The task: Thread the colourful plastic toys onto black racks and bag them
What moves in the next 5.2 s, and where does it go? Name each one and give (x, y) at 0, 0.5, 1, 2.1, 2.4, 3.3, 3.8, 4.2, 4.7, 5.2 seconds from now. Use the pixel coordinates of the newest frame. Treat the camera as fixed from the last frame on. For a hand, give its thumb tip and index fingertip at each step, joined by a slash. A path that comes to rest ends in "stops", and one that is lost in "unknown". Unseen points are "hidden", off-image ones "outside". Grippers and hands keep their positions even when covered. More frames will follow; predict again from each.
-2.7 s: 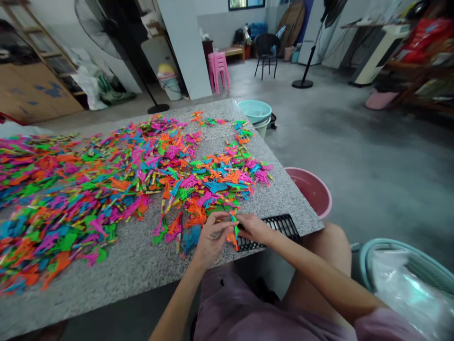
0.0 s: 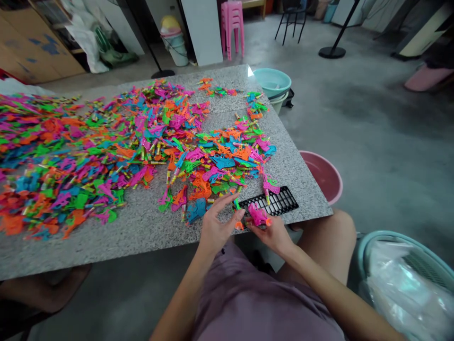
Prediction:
pink toy gun pair: (258, 217) (247, 224) (242, 220) (243, 216) stops
pink toy gun: (270, 188) (270, 188) (270, 188) (245, 198) (239, 201) (242, 202) (242, 202) hidden hidden hidden
orange toy gun pair: hidden hidden hidden hidden hidden (259, 149) (283, 212) (258, 221) (249, 218) (249, 218)
left hand: (242, 212)/(239, 196) (245, 212)/(239, 196) (248, 214)/(239, 194) (248, 218)/(238, 194) (246, 216)/(243, 201) (247, 219)/(240, 195) stops

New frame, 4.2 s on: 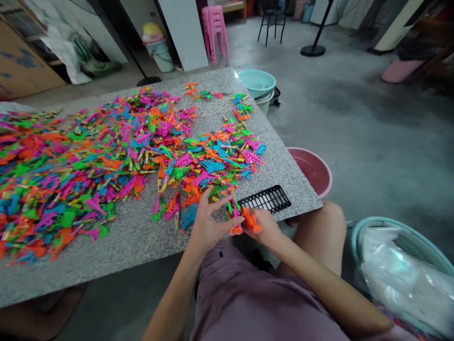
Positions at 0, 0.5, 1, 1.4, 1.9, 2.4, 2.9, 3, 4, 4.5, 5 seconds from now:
orange toy gun pair: (250, 221) (241, 219) (241, 219) (241, 219) (241, 219) (241, 219) (241, 219) (241, 219) (241, 219) (241, 219) hidden
pink toy gun pair: hidden (249, 154) (250, 149) (272, 172) (270, 180) (249, 199) (239, 197) (239, 198) stops
blue and orange toy gun pair: hidden hidden hidden hidden hidden hidden hidden hidden (270, 181) (262, 207) (245, 216)
right hand: (245, 224)/(244, 222) (251, 206)/(246, 201) (247, 159)/(241, 161) (282, 181)/(285, 178) (256, 194)/(257, 194) (238, 202)/(237, 202) (235, 202)/(231, 201) (241, 193)/(237, 187) (261, 190)/(260, 191) (252, 221)/(253, 221) (247, 223)/(245, 220)

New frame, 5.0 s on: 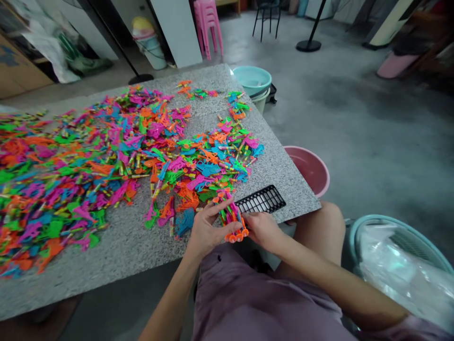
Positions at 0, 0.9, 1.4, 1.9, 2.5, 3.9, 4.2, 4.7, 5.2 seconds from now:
black plastic rack: (255, 204) (255, 204) (255, 204) (255, 204) (250, 221) (253, 216) stops
green and blue toy gun pair: hidden (261, 166) (261, 170) (243, 210) (236, 212) stops
blue toy gun pair: (184, 222) (184, 222) (184, 222) (184, 222) (184, 222) (265, 218) (252, 227) (239, 225) (240, 224)
left hand: (240, 225)/(233, 200) (239, 221)/(239, 211) (236, 226)/(236, 216) (238, 225)/(238, 215) (174, 227)/(177, 216) (239, 223)/(242, 216) (241, 228)/(243, 221) (245, 246)/(250, 221) (239, 235)/(249, 226)
right hand: (244, 229)/(242, 224) (276, 170)/(267, 162) (261, 181)/(264, 179) (240, 212)/(233, 206) (241, 213)/(231, 206) (252, 232)/(253, 229) (245, 232)/(244, 232) (241, 231)/(239, 228) (252, 159)/(255, 158)

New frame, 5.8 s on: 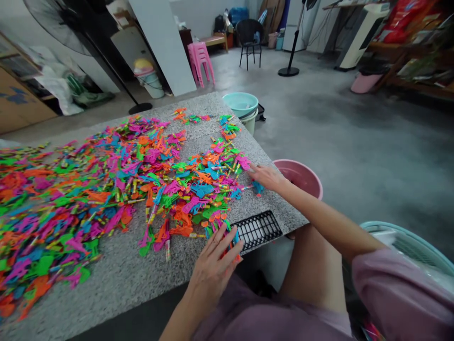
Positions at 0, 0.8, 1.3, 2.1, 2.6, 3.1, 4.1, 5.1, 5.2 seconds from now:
blue toy gun pair: (257, 187) (245, 219) (247, 200) (253, 191) (199, 197) (235, 203) hidden (235, 229) (236, 230)
left hand: (235, 256)/(244, 244) (235, 258)/(241, 241) (236, 259)/(242, 244) (191, 228)/(194, 213) (151, 225)/(159, 223) (135, 231)/(139, 210) (235, 254)/(242, 241) (231, 271)/(242, 243) (235, 271)/(243, 244)
right hand: (257, 176)/(253, 178) (236, 229)/(234, 224) (249, 212)/(252, 212) (253, 195)/(260, 199) (212, 209)/(215, 201) (243, 209)/(244, 208) unknown

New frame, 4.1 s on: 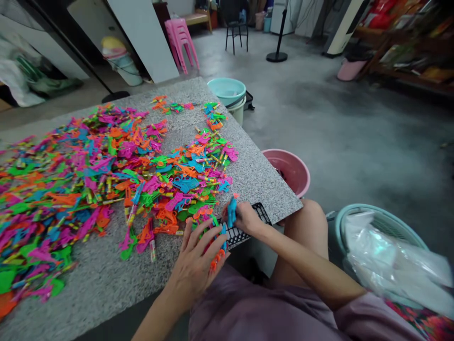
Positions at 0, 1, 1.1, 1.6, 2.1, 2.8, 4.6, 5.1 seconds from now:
pink and blue toy gun pair: (224, 185) (224, 185) (224, 185) (224, 185) (245, 222) (224, 231) stops
pink toy gun pair: (231, 153) (231, 153) (231, 153) (231, 153) (231, 153) (231, 153) hidden (246, 167)
left hand: (222, 250)/(228, 237) (218, 268)/(228, 238) (222, 268)/(229, 240) (225, 253)/(229, 229) (226, 245)/(228, 223) (233, 246)/(233, 229) (225, 244)/(231, 227) (226, 244)/(231, 228)

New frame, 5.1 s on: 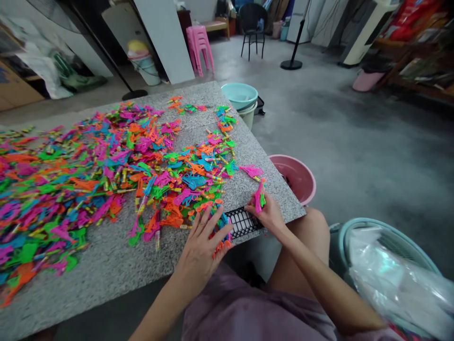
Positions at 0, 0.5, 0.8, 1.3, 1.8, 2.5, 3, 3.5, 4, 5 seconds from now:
pink and green toy gun pair: (260, 197) (244, 206) (236, 210) (230, 216) (231, 219) (231, 219) hidden hidden hidden hidden
pink toy gun pair: (251, 171) (251, 171) (251, 171) (251, 171) (251, 171) (241, 223) (224, 242) stops
orange and green toy gun pair: hidden hidden hidden hidden hidden hidden hidden hidden (254, 192) (226, 217)
left hand: (227, 243)/(233, 228) (225, 241)/(233, 228) (224, 242)/(233, 229) (228, 242)/(236, 229) (232, 242)/(234, 225) (230, 242)/(236, 222) (232, 245)/(234, 225) (226, 253)/(235, 238) (222, 250)/(235, 232) (225, 254)/(235, 234)

